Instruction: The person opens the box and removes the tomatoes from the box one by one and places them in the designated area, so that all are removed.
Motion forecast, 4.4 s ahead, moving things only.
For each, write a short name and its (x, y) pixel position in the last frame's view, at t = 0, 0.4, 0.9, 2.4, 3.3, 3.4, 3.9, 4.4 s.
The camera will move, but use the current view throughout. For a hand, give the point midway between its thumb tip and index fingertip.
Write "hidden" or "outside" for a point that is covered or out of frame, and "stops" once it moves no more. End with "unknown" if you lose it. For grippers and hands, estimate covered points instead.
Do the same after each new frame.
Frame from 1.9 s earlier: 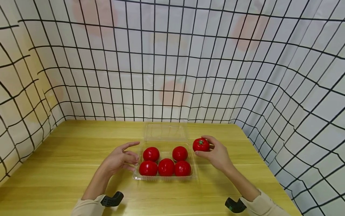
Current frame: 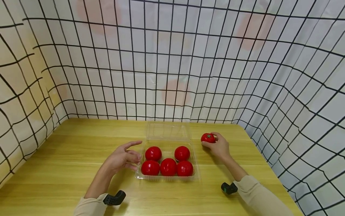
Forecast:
right hand: (209, 137) (208, 136) (206, 135) (206, 135) (209, 131) (208, 130) (197, 128) (184, 133)

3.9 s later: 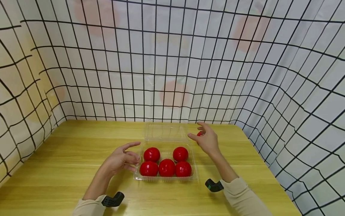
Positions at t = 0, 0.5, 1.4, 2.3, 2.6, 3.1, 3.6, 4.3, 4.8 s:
red tomato: (151, 155) (151, 155) (151, 155) (151, 155) (152, 155) (152, 154) (152, 153) (155, 149) (159, 147)
right hand: (195, 128) (182, 133) (162, 142) (152, 150) (152, 151) (151, 152) (152, 151) (156, 146) (159, 145)

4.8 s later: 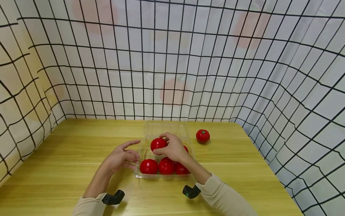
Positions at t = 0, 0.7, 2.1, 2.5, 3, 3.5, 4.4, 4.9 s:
red tomato: (158, 145) (162, 144) (163, 143) (163, 144) (163, 144) (163, 144) (172, 143) (179, 142)
right hand: (159, 143) (162, 143) (162, 137) (162, 139) (162, 141) (162, 141) (172, 141) (179, 138)

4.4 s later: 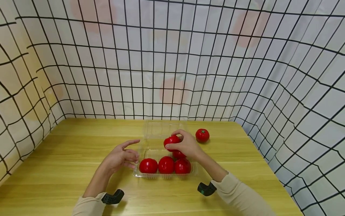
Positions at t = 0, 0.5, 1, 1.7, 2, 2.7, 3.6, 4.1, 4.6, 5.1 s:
red tomato: (172, 143) (178, 141) (186, 139) (191, 138) (193, 138) (198, 135) (216, 132) (217, 131) (218, 134) (218, 134)
right hand: (171, 140) (178, 138) (184, 137) (190, 138) (191, 136) (198, 133) (216, 130) (218, 130) (219, 131) (220, 132)

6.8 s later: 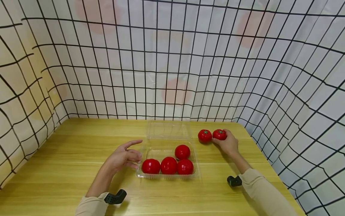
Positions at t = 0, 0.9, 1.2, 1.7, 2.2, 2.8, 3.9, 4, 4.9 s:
right hand: (221, 134) (222, 130) (217, 127) (202, 130) (192, 136) (184, 140) (181, 149) stops

